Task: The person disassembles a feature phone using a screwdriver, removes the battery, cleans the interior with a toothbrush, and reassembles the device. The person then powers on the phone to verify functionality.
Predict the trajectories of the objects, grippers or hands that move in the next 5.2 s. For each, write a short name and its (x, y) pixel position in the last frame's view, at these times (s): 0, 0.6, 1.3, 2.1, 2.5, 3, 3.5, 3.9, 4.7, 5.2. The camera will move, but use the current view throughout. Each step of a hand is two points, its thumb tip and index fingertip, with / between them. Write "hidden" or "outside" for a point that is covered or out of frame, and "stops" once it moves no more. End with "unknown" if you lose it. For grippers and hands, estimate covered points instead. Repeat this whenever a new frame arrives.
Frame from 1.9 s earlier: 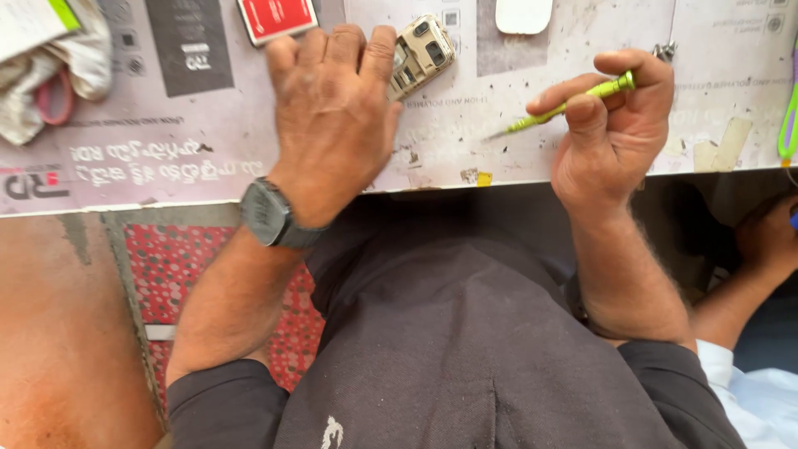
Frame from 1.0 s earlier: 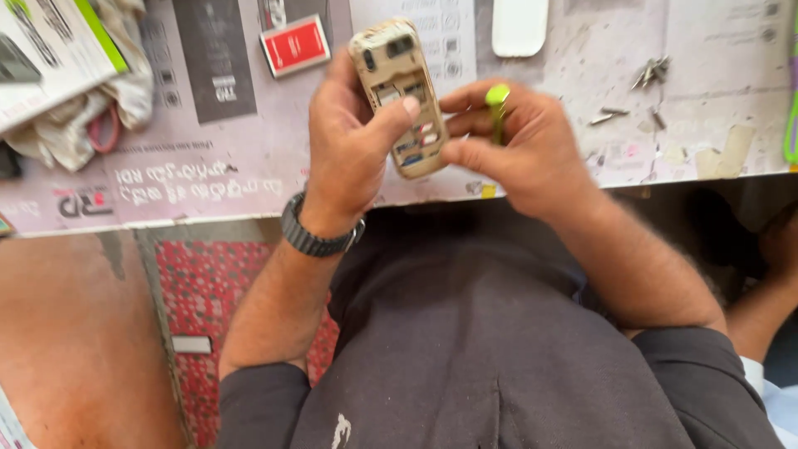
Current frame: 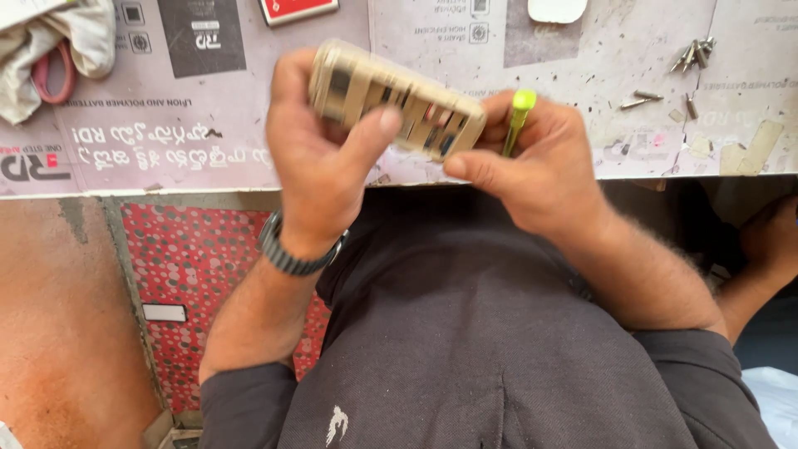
beige feature phone: (397, 102) (333, 236) (316, 245) (419, 115) (425, 94) (431, 96) (437, 123) (454, 154) stops
green precision screwdriver: (515, 127) (432, 189) (413, 199) (556, 103) (542, 123) (482, 160) (543, 131) (571, 138) (567, 156) (586, 136)
left hand: (389, 112)/(348, 74) (335, 239)/(326, 197) (317, 254)/(303, 211) (428, 142)/(421, 71) (425, 124)/(420, 55) (438, 124)/(427, 55) (461, 156)/(434, 99) (466, 159)/(470, 119) (466, 165)/(480, 101) (466, 169)/(483, 107)
right hand: (454, 166)/(453, 128) (396, 224)/(382, 213) (379, 232)/(365, 215) (536, 101)/(544, 97) (533, 125)/(532, 110) (514, 140)/(514, 137) (510, 141)/(519, 135) (508, 137)/(514, 121) (505, 142)/(514, 128) (509, 137)/(515, 122)

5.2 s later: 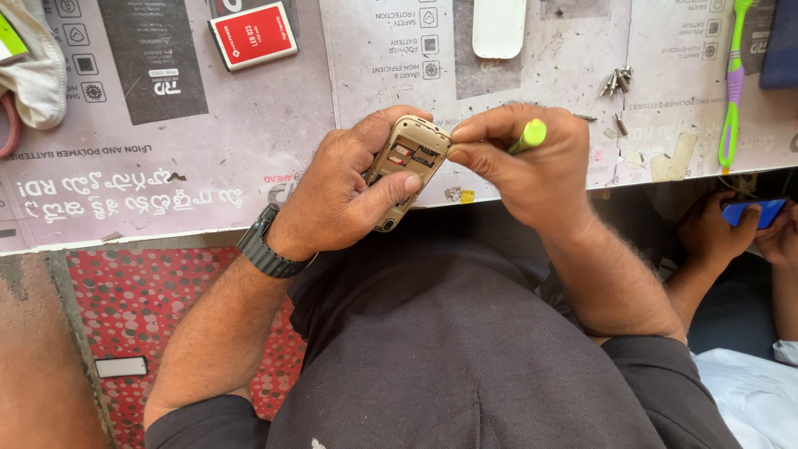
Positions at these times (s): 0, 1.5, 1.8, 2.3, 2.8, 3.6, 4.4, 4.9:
beige feature phone: (404, 168) (395, 136) (395, 136) (392, 135) (395, 127) (394, 121) stops
green precision screwdriver: (524, 141) (495, 127) (490, 126) (480, 134) (475, 130) (466, 124) stops
left hand: (416, 179)/(427, 118) (397, 160)/(383, 89) (394, 159)/(381, 91) (393, 160)/(380, 87) (397, 144)/(387, 109) (397, 137)/(386, 104) (397, 131)/(387, 98) (398, 131)/(388, 95)
right hand: (454, 146)/(459, 131) (491, 138)/(535, 93) (490, 134)/(529, 97) (460, 142)/(491, 102) (438, 142)/(445, 108) (444, 123)/(444, 96) (449, 114)/(455, 82) (439, 109)/(451, 73)

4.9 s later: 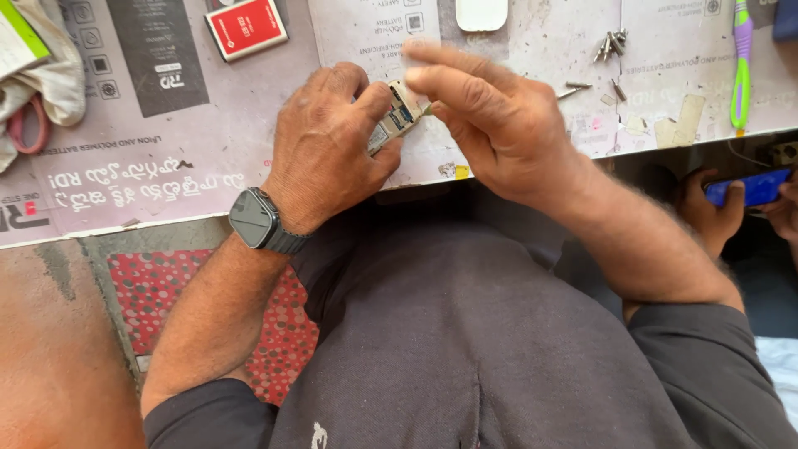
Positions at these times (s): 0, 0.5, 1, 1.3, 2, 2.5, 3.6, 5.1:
beige feature phone: (389, 121) (389, 118) (386, 111) (381, 112) (352, 60) (367, 88) (361, 73) (371, 8)
green precision screwdriver: (431, 107) (456, 101) (484, 94) (502, 90) outside outside (780, 11) (780, 11)
red phone battery: (247, 27) (247, 27) (247, 27) (247, 27) (247, 27) (247, 27) (247, 27) (404, 60)
left hand: (393, 134)/(379, 100) (394, 133)/(379, 99) (392, 129)/(378, 97) (387, 125)/(372, 91) (350, 64)/(347, 3) (355, 72)/(365, 54) (334, 76)/outside outside
right hand: (421, 105)/(425, 68) (421, 100)/(423, 67) (425, 97)/(426, 60) (478, 85)/(499, 34) (770, 24)/(779, 23) (715, 26)/(735, 10) (398, 102)/(398, 58) (438, 54)/(435, 1)

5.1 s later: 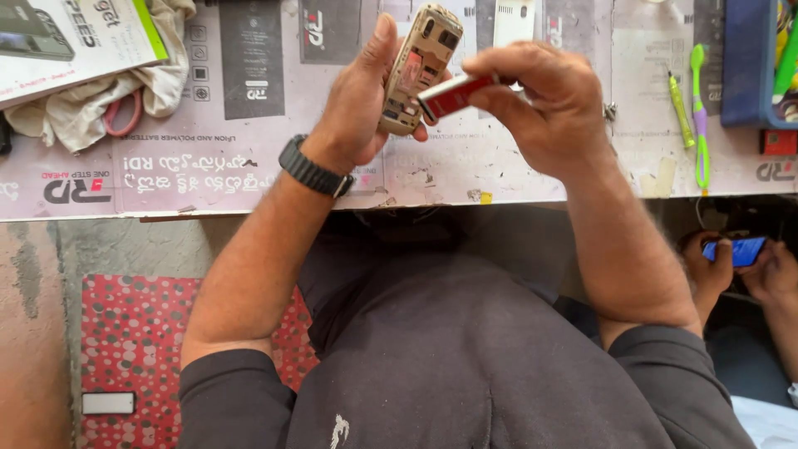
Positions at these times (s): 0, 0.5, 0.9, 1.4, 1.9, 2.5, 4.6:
beige feature phone: (420, 69) (418, 73) (416, 60) (407, 45) (415, 49) (421, 55) (423, 53)
red phone battery: (456, 95) (416, 103) (405, 101) hidden hidden hidden hidden
left hand: (373, 25)/(442, 51) (386, 38)/(442, 70) (416, 47)/(438, 61) (404, 47)/(401, 28) (419, 59)/(411, 35) (423, 67)/(415, 40) (425, 65)/(417, 40)
right hand: (469, 101)/(473, 65) (421, 94)/(426, 71) (424, 77)/(466, 57) (427, 83)/(416, 66) (439, 81)/(432, 72) (441, 83)/(439, 79) (443, 80)/(439, 78)

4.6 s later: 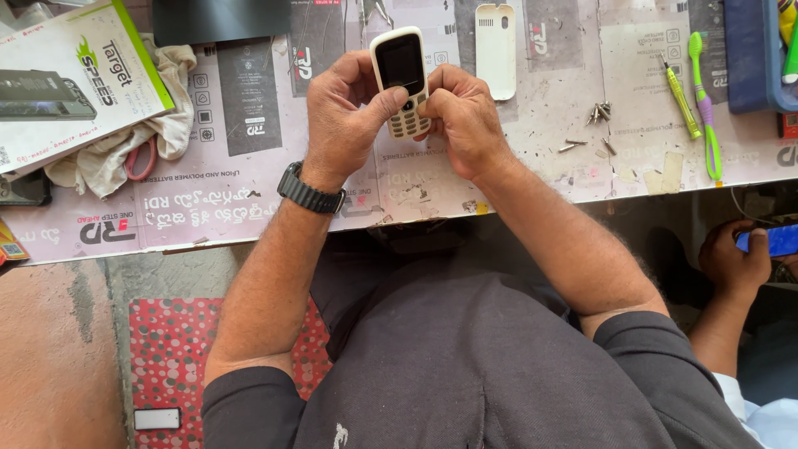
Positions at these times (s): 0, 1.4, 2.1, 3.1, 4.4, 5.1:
beige feature phone: (403, 81) (402, 79) (368, 96) hidden (273, 93) (273, 93)
red phone battery: hidden hidden (371, 112) (391, 113) stops
bunch of metal screwdriver bits: (600, 112) (600, 112) (600, 112) (600, 112) (600, 112) (599, 95)
left hand: (404, 92)/(395, 70) (401, 85)/(394, 64) (348, 57)/(386, 73) (350, 102)/(344, 80) (543, 112)/(530, 113) (591, 81)/(583, 80)
right hand: (426, 102)/(421, 101) (413, 104)/(406, 92) (367, 138)/(380, 81) (578, 112)/(603, 86) (572, 128)/(575, 122) (608, 97)/(613, 93)

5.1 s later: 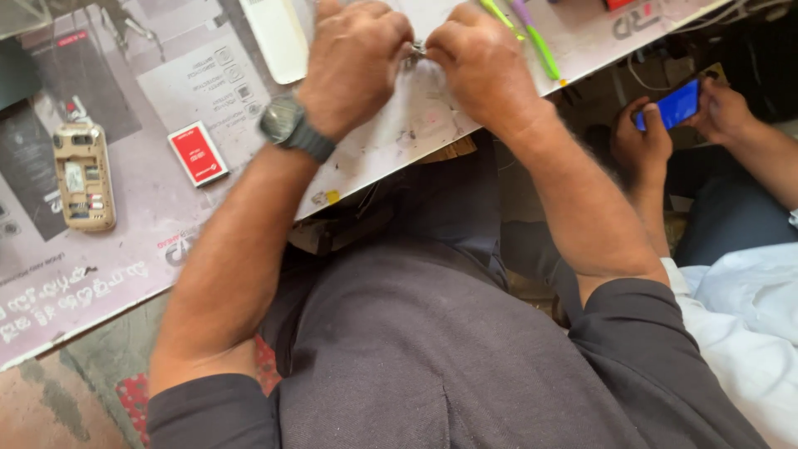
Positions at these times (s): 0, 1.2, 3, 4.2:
left hand: (408, 36)/(402, 37) (366, 163)/(359, 156) (379, 161)/(372, 158) (378, 188)/(362, 191)
right hand: (434, 46)/(437, 41) (426, 61)/(425, 47) (662, 107)/(642, 105) (534, 85)/(539, 74)

